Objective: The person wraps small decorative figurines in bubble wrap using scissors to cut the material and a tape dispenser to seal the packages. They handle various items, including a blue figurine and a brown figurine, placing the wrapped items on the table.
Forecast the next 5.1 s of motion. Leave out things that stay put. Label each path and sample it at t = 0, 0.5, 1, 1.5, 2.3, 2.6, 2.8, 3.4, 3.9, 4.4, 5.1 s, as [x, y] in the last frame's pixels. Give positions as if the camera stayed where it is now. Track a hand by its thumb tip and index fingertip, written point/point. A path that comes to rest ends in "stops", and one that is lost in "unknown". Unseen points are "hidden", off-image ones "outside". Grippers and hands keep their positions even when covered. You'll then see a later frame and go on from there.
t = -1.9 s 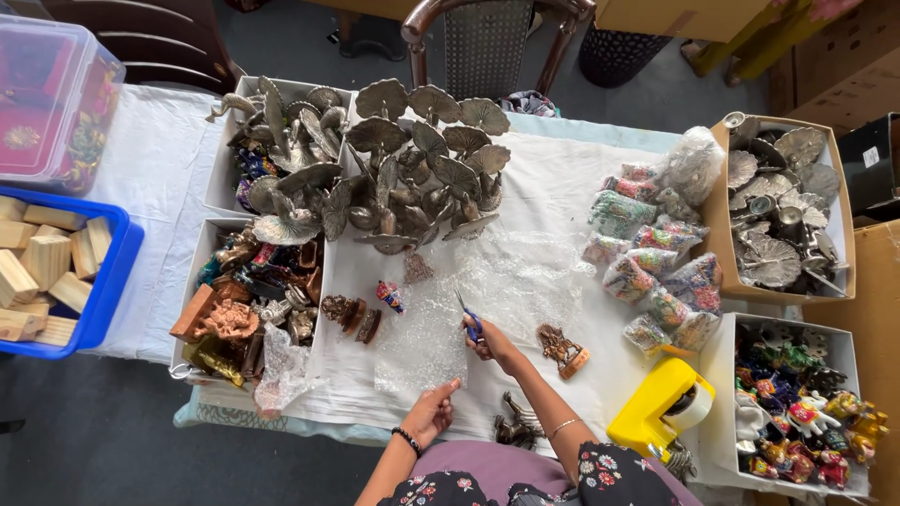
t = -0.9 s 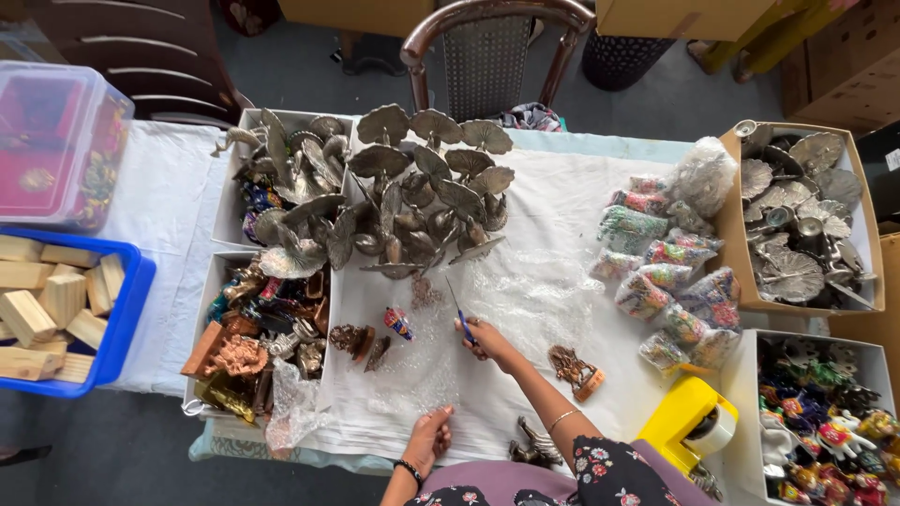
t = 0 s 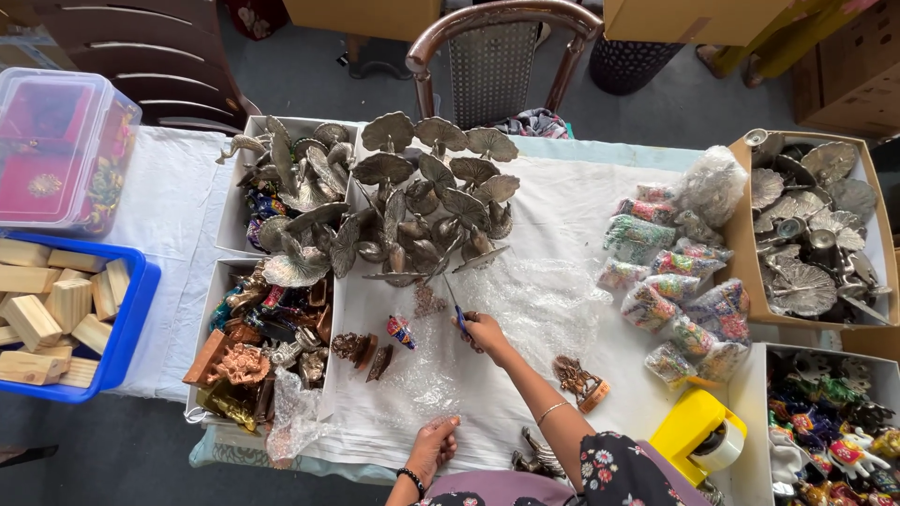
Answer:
blue-handled scissors: [460, 315] [496, 403] [633, 413] [628, 398] stops
copper deity figurine: [581, 382] [581, 382] [581, 382] [560, 399] [571, 374] [571, 374] [567, 364] [581, 388] [598, 385] [625, 382] [599, 356]
bubble wrap sheet: [492, 320] [503, 330] [513, 339] [501, 348] [543, 308] [571, 309] [567, 301] [523, 291] [521, 293] [537, 282] [523, 295]
left hand: [457, 418]/[452, 430] [463, 429]/[468, 443] [556, 413]/[555, 393] [535, 409]/[541, 397] [513, 266]/[508, 266] [555, 254]/[548, 254] [575, 229]/[569, 222] [564, 331]/[562, 296] [568, 330]/[592, 315] [588, 319]/[572, 333] [583, 346]/[596, 322]
right hand: [453, 321]/[455, 326] [496, 418]/[502, 408] [632, 435]/[646, 425] [569, 411]/[583, 383] [593, 306]/[590, 308] [624, 319]/[624, 322] [578, 368]/[585, 343] [590, 399]/[602, 376] [615, 384]/[609, 379] [644, 383]/[637, 377] [614, 352]/[609, 352]

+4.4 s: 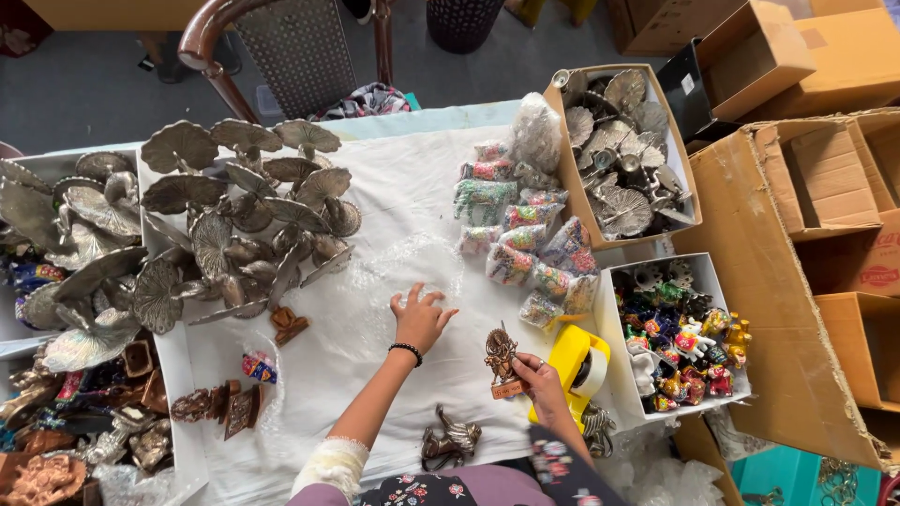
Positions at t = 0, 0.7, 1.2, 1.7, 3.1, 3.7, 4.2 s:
blue-handled scissors: [515, 370] [515, 370] [515, 370] hidden [521, 392] [505, 399] [431, 438]
copper deity figurine: [502, 363] [477, 342] [482, 335] [488, 358] stops
bubble wrap sheet: [394, 288] [383, 305] [387, 315] [379, 339] [374, 344] [372, 356] [357, 376]
left hand: [452, 312]/[443, 330] [456, 340]/[462, 311] [435, 362]/[426, 333] [371, 420]/[381, 396] [352, 401]/[340, 392] [343, 422]/[347, 404] [344, 438]/[336, 415]
right hand: [516, 361]/[511, 355] [487, 336]/[484, 336] [481, 347]/[491, 323] [504, 386]/[510, 354] [514, 419]/[536, 404] [504, 411]/[497, 400] [430, 450]/[419, 464]

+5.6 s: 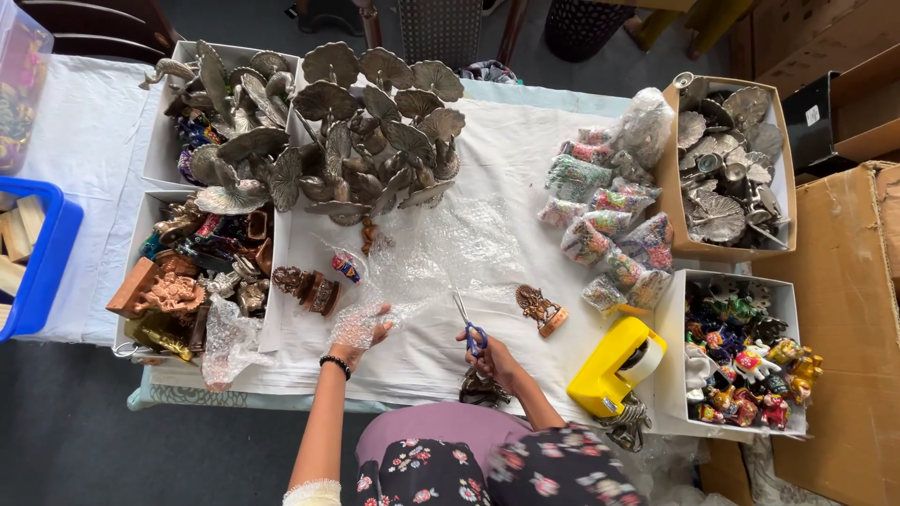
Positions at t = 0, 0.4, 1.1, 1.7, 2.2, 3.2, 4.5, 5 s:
blue-handled scissors: [470, 330] [458, 310] [449, 288] [445, 271] [437, 251] [483, 320] [505, 331] [505, 331]
bubble wrap sheet: [436, 264] [448, 258] [478, 242] stops
bubble wrap offcut strip: hidden hidden [362, 300] [351, 294] [362, 275] [336, 293] hidden hidden
dark brown figurine with base: [322, 295] [322, 295] [322, 295] [322, 295] [322, 295] [322, 295] [322, 295] [372, 296]
left hand: [391, 326]/[389, 307] [391, 328]/[389, 310] [377, 325]/[377, 309] [367, 328]/[364, 314] [365, 330]/[362, 317] [351, 341]/[329, 329] [439, 338]/[428, 312] [383, 318]/[361, 298]
right hand: [474, 328]/[457, 338] [455, 308]/[447, 315] [446, 285]/[442, 293] [439, 267]/[435, 275] [431, 239]/[424, 251] [493, 328]/[492, 310] [539, 314]/[538, 309] unknown

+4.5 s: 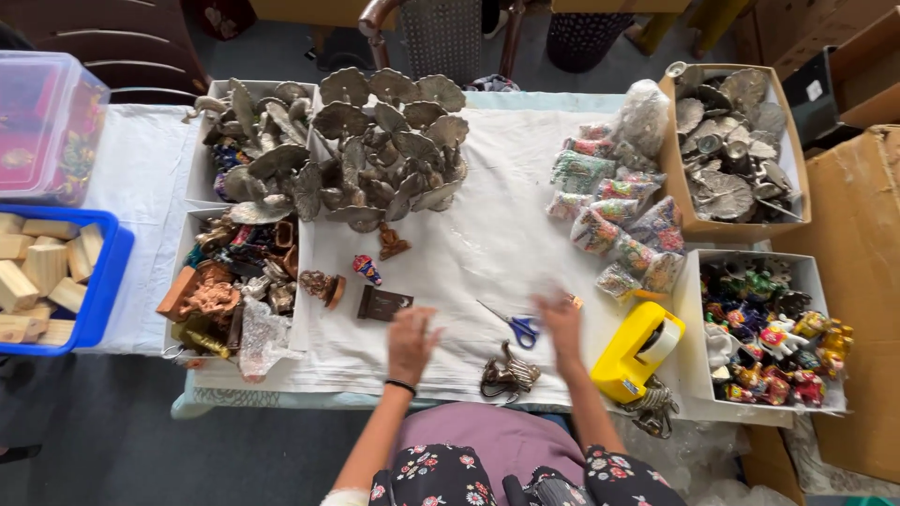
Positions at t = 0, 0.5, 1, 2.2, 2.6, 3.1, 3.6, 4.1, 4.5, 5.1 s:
copper deity figurine: [574, 302] [574, 302] [574, 302] [574, 302] [574, 302] [574, 302] [542, 296] [561, 314] [575, 298] [505, 243]
bubble wrap sheet: [485, 242] [485, 242] [485, 242] [485, 242] [485, 242] [485, 242] [479, 249] [487, 248] [489, 250] [493, 268]
dark brown figurine with base: [384, 305] [387, 303] [380, 304] [327, 327] [344, 311] stops
left hand: [446, 332]/[432, 307] [393, 320]/[372, 301] [380, 332]/[375, 311] [346, 336]/[339, 328] [355, 322]/[345, 318] [358, 323]/[339, 325] [497, 286]/[486, 244] [479, 278]/[484, 274] [484, 283]/[488, 278] [483, 299]/[496, 292]

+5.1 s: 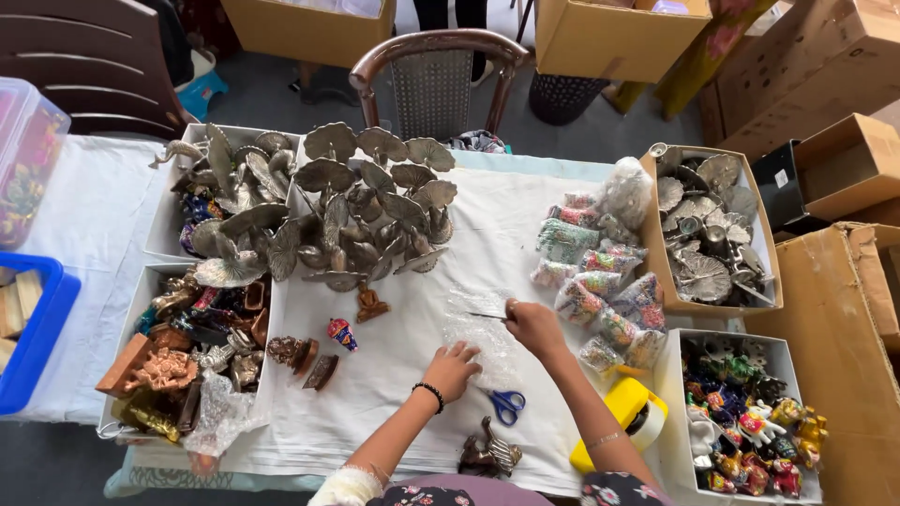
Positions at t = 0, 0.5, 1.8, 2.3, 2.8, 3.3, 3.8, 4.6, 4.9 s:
copper deity figurine: [492, 318] [485, 325] [477, 335] [477, 328] [476, 324] [477, 318] [482, 317] [487, 321] [490, 319]
bubble wrap sheet: [475, 330] [476, 329] [475, 319] [478, 314] [478, 307] [481, 305] [485, 307] [487, 314] [490, 313]
left hand: [464, 374]/[479, 367] [464, 383]/[477, 369] [463, 327]/[455, 315] [453, 315]/[447, 318] [463, 314]/[441, 294] [462, 303]/[454, 289] [452, 307]/[462, 304] [461, 302]/[463, 310] [464, 315]/[470, 308]
right hand: [507, 314]/[511, 309] [484, 325]/[487, 320] [504, 312]/[505, 308] [505, 301]/[508, 298] [494, 312]/[511, 261] [498, 301]/[506, 293] [509, 308]/[503, 304] [513, 303]/[512, 311] [514, 314]/[507, 304]

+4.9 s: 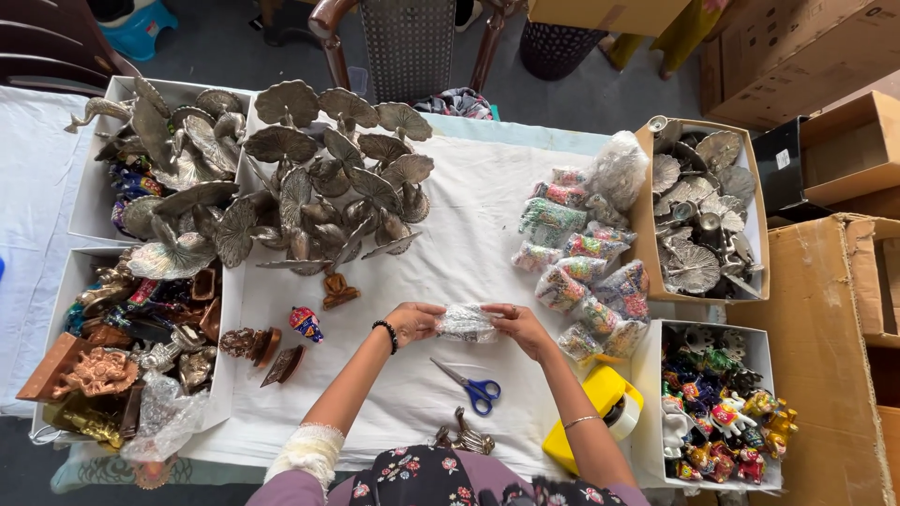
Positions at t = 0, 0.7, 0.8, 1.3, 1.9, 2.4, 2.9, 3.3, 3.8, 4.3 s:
copper deity figurine: [465, 325] [462, 322] [462, 323] [468, 330] [466, 338] [465, 342] [464, 345] [465, 345] [467, 347] [470, 351]
bubble wrap sheet: [465, 322] [463, 318] [463, 319] [470, 326] [472, 334] [471, 339] [470, 342] stops
left hand: [437, 320]/[444, 312] [446, 317]/[449, 296] [443, 316]/[448, 298] [440, 320]/[448, 317] [443, 354]/[447, 337] [447, 368]/[447, 349] [443, 367]/[446, 351] [437, 369]/[445, 352] [437, 369]/[448, 348] [435, 381]/[447, 357]
right hand: [492, 321]/[485, 308] [486, 318]/[484, 308] [489, 318]/[487, 311] [492, 333]/[478, 327] [592, 440]/[599, 429] [603, 470]/[591, 466] [595, 488]/[593, 483] [584, 486]/[582, 485] outside [509, 363]/[470, 359]

